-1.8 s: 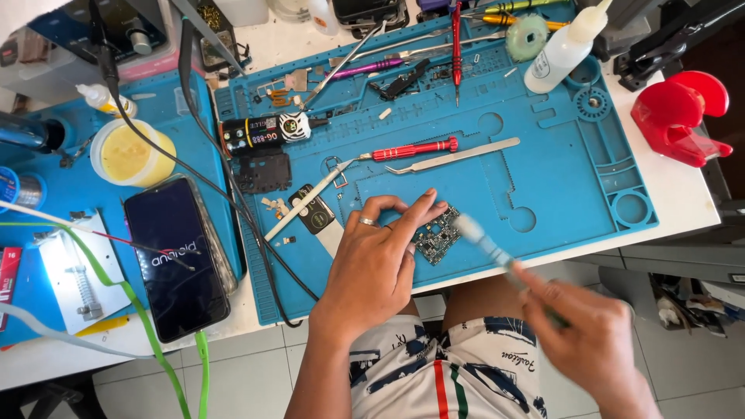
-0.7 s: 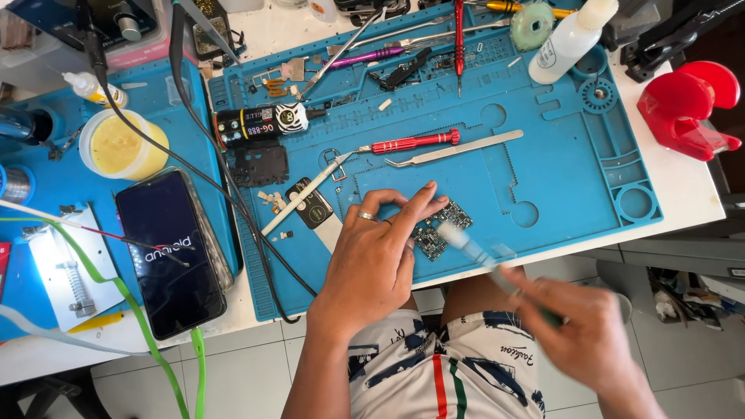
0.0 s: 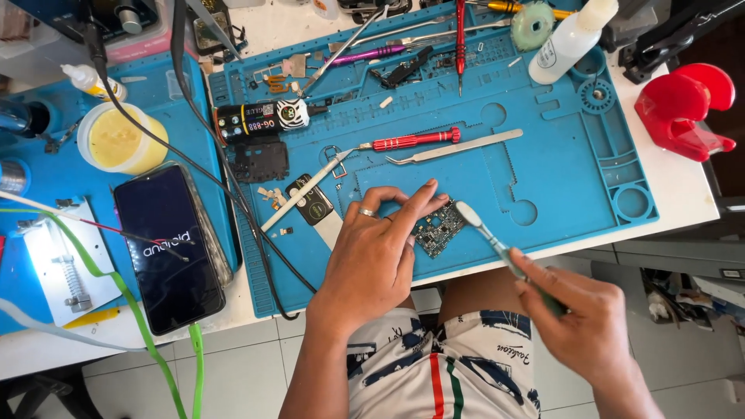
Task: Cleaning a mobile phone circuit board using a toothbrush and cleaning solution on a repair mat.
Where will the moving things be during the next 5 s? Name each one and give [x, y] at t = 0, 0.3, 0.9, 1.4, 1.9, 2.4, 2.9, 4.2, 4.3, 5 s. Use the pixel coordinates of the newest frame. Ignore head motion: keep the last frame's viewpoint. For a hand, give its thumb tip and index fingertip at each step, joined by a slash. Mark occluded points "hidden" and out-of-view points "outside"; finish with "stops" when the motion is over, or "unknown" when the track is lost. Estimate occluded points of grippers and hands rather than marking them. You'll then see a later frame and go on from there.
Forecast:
green and white toothbrush: [510, 258] [479, 289] [493, 274] [477, 295] [505, 269] [515, 258] [479, 292] [499, 271] [488, 280] [501, 263]
right hand: [519, 288]/[519, 253] [498, 318]/[487, 286] [510, 305]/[504, 270] [493, 323]/[484, 284] [516, 300]/[514, 265] [523, 289]/[526, 251] [499, 320]/[487, 283] [515, 302]/[508, 271] [510, 309]/[500, 273] [517, 296]/[515, 260]

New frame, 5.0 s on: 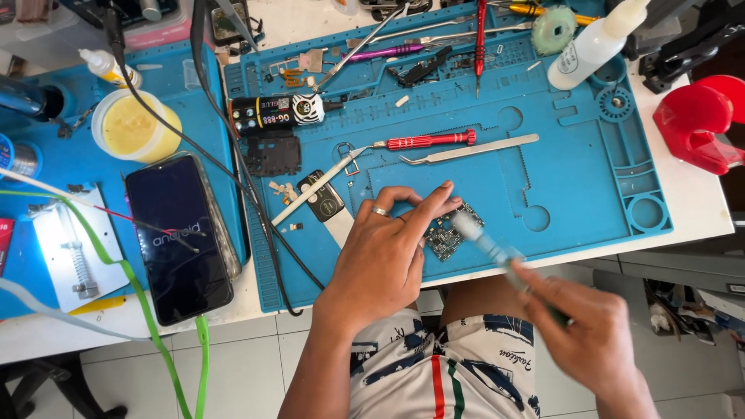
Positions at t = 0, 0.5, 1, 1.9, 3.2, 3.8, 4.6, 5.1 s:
green and white toothbrush: [509, 267] [512, 267] [479, 286] [485, 276] [495, 277] [527, 256] [487, 295] [495, 270]
right hand: [524, 300]/[524, 265] [519, 300]/[522, 264] [496, 317]/[490, 279] [499, 306]/[495, 269] [512, 309]/[506, 272] [534, 284]/[539, 250] [503, 323]/[494, 285] [512, 301]/[505, 265]

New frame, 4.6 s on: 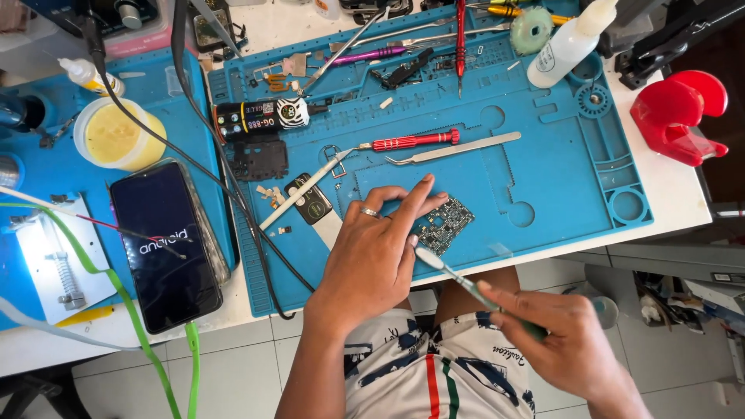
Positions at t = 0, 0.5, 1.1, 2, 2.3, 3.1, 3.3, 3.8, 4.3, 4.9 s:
green and white toothbrush: [477, 292] [484, 267] [478, 267] [493, 250] [473, 276] [517, 255] [502, 265] [514, 254] [509, 261] [478, 294]
left hand: [411, 238]/[431, 178] [408, 242]/[432, 178] [439, 255]/[419, 171] [438, 255]/[423, 169] [438, 258]/[425, 169] [433, 264]/[434, 177] [435, 265]/[433, 178] [423, 261]/[430, 176] [423, 257]/[432, 177] [411, 255]/[430, 178]
right hand: [494, 319]/[483, 282] [502, 297]/[494, 262] [495, 299]/[487, 261] [507, 282]/[504, 247] [491, 306]/[481, 269] [525, 281]/[526, 247] [515, 296]/[512, 261] [524, 282]/[529, 248] [519, 292]/[523, 257] [489, 326]/[487, 287]

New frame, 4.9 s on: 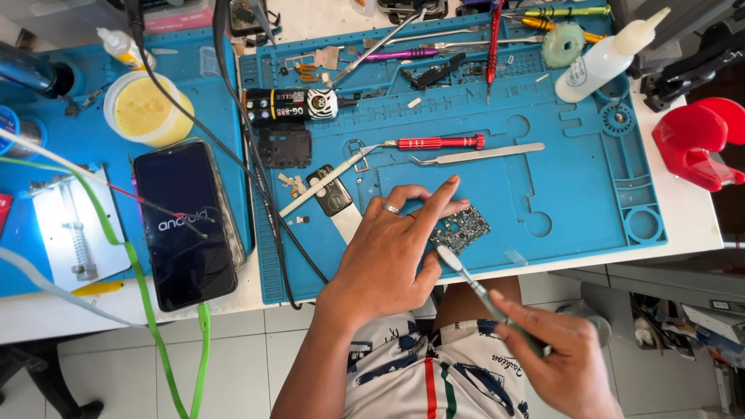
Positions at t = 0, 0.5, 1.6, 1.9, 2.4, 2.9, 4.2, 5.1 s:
green and white toothbrush: [489, 299] [504, 290] [481, 286] [503, 266] [522, 255] [501, 270] [526, 271] [537, 261]
right hand: [498, 331]/[499, 293] [518, 317]/[516, 285] [494, 318]/[491, 278] [515, 296]/[515, 260] [529, 281]/[531, 250] [513, 304]/[513, 266] [537, 301]/[539, 266] [545, 290]/[551, 256]

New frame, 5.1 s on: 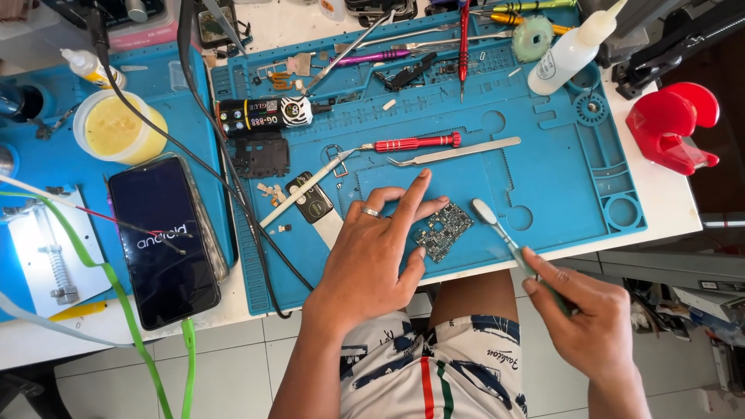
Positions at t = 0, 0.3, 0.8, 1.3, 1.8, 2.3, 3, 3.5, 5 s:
green and white toothbrush: [519, 255] [484, 287] [481, 278] [499, 251] [504, 250] [482, 275] [474, 277] [485, 263] [498, 252]
right hand: [529, 284]/[533, 250] [499, 319]/[493, 282] [497, 307]/[489, 272] [510, 279]/[509, 243] [513, 278]/[514, 241] [497, 305]/[487, 268] [491, 307]/[479, 271] [499, 293]/[493, 256] [508, 282]/[508, 245]

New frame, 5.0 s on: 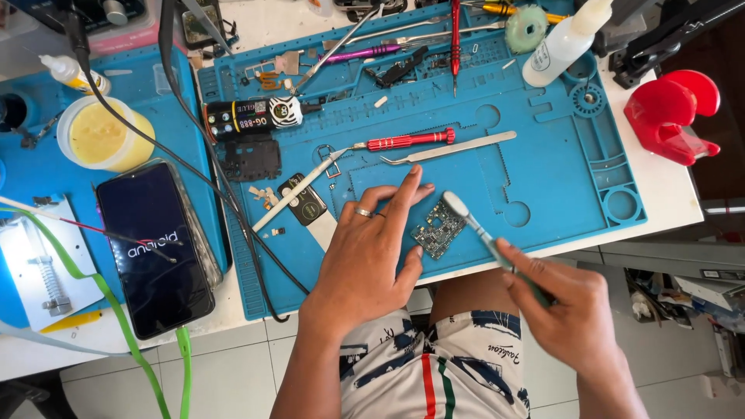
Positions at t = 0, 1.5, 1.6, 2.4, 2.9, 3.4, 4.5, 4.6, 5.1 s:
green and white toothbrush: [496, 249] [470, 288] [512, 260] [473, 292] [492, 279] [529, 262] [520, 269] [516, 270] [487, 270]
phone circuit board: [438, 229] [443, 226] [440, 227] [443, 226] [446, 229] [447, 228] [409, 221] [397, 229] [418, 219]
left hand: [417, 250]/[418, 168] [416, 251]/[422, 169] [418, 248]/[418, 167] [416, 251]/[428, 172] [426, 253]/[449, 172] [428, 254]/[456, 167] [378, 207]/[422, 181] [361, 243]/[401, 185] [426, 236]/[413, 188]
right hand: [506, 279]/[507, 241] [485, 325]/[481, 283] [519, 288]/[525, 252] [490, 329]/[485, 288] [507, 310]/[503, 272] [539, 297]/[545, 262] [535, 311]/[538, 272] [532, 313]/[533, 272] [498, 313]/[502, 271]

